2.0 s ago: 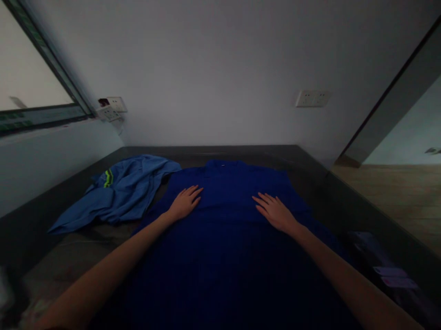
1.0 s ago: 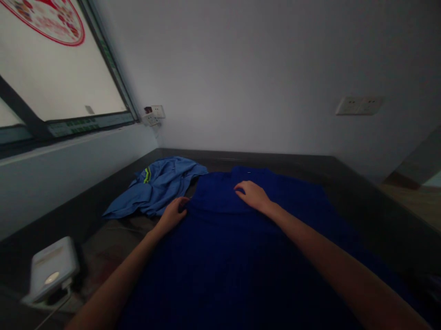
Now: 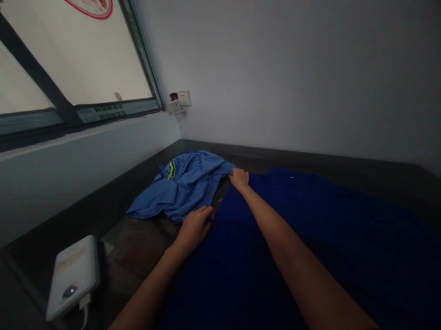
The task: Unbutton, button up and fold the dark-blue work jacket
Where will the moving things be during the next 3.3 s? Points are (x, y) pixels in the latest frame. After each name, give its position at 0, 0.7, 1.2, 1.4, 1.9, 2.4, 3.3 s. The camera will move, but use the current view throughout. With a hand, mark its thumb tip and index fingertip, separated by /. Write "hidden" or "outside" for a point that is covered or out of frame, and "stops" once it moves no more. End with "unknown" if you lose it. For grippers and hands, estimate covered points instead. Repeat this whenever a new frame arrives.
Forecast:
dark-blue work jacket: (293, 255) (286, 258) (281, 261) stops
left hand: (207, 223)/(213, 222) (229, 232)/(238, 218) (231, 236)/(238, 219) (235, 236)/(237, 214) (249, 191)/(249, 183) (248, 191)/(248, 182) (268, 211)/(267, 199)
right hand: (231, 175)/(232, 174) (241, 176)/(240, 174) (308, 251)/(300, 221) (307, 254)/(301, 220) (413, 324)/(380, 281) outside/(388, 300) unknown

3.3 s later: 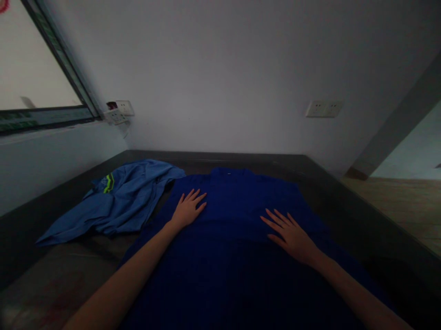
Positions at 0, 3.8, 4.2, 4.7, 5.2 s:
dark-blue work jacket: (231, 246) (245, 256) (254, 253) (258, 258) (258, 267)

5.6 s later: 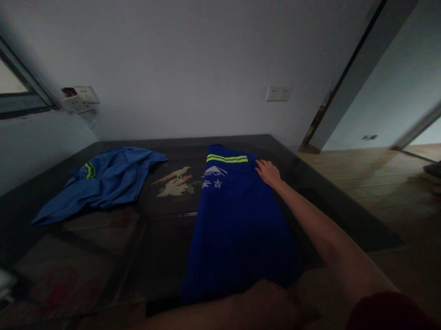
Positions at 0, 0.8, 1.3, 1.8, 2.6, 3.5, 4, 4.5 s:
dark-blue work jacket: (238, 218) (239, 225) (237, 222) (238, 224) (243, 230) (238, 220) (232, 217) (226, 211)
left hand: outside/(314, 324) (189, 256)/(196, 249) (192, 314)/(191, 293) (196, 320)/(199, 307) unknown
right hand: (257, 168)/(256, 160) (283, 229)/(273, 223) (287, 294)/(286, 287) (285, 298)/(283, 293) (302, 254)/(301, 267) (239, 178)/(236, 172) (224, 165)/(221, 164) (208, 150)/(206, 146)

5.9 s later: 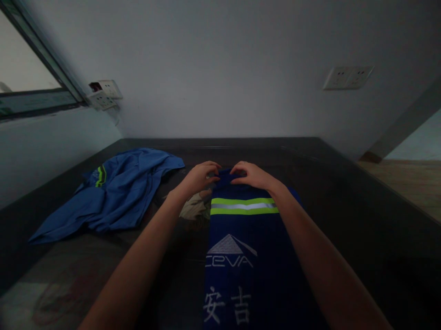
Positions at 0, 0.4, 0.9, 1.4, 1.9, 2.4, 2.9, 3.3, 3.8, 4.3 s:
left hand: (218, 179)/(218, 179) (217, 172)/(218, 168) (218, 175)/(217, 168) (217, 173)/(219, 167) (217, 174)/(221, 167) (234, 172)/(228, 175) (233, 170)/(228, 171) (235, 165)/(231, 170) (232, 161)/(228, 166) (230, 167)/(226, 172)
right hand: (232, 183)/(230, 177) (234, 173)/(233, 172) (240, 167)/(236, 170) (239, 179)/(237, 173) (235, 178)/(233, 176) (237, 179)/(235, 175) (237, 174)/(235, 173) (233, 172)/(233, 175) (233, 175)/(235, 171) (235, 182)/(234, 176)

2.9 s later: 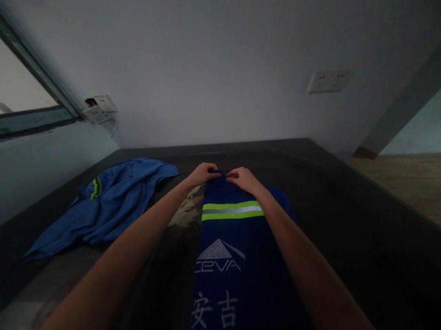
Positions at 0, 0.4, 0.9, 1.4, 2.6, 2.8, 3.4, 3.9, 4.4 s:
right hand: (227, 180)/(225, 178) (222, 178)/(223, 180) (223, 180)/(226, 176) (226, 187)/(225, 182) (218, 184)/(221, 182) (222, 179)/(224, 178) (223, 178)/(225, 179) (225, 177)/(226, 178) (225, 176)/(226, 177)

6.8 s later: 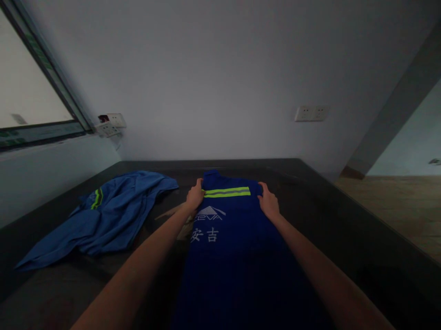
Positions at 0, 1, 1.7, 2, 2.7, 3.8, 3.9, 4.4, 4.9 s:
dark-blue work jacket: (233, 252) (230, 257) (230, 257) (230, 257) (230, 257) (230, 257) (230, 257) (238, 260) (236, 254)
left hand: (203, 193)/(202, 182) (222, 181)/(219, 173) (224, 185)/(224, 178) (223, 183)/(224, 177) (223, 180)/(225, 172) (223, 227)/(225, 212) (223, 227)/(225, 212) (200, 210)/(203, 201) (203, 206)/(206, 197)
right hand: (260, 196)/(259, 185) (248, 205)/(248, 195) (247, 205)/(249, 195) unknown

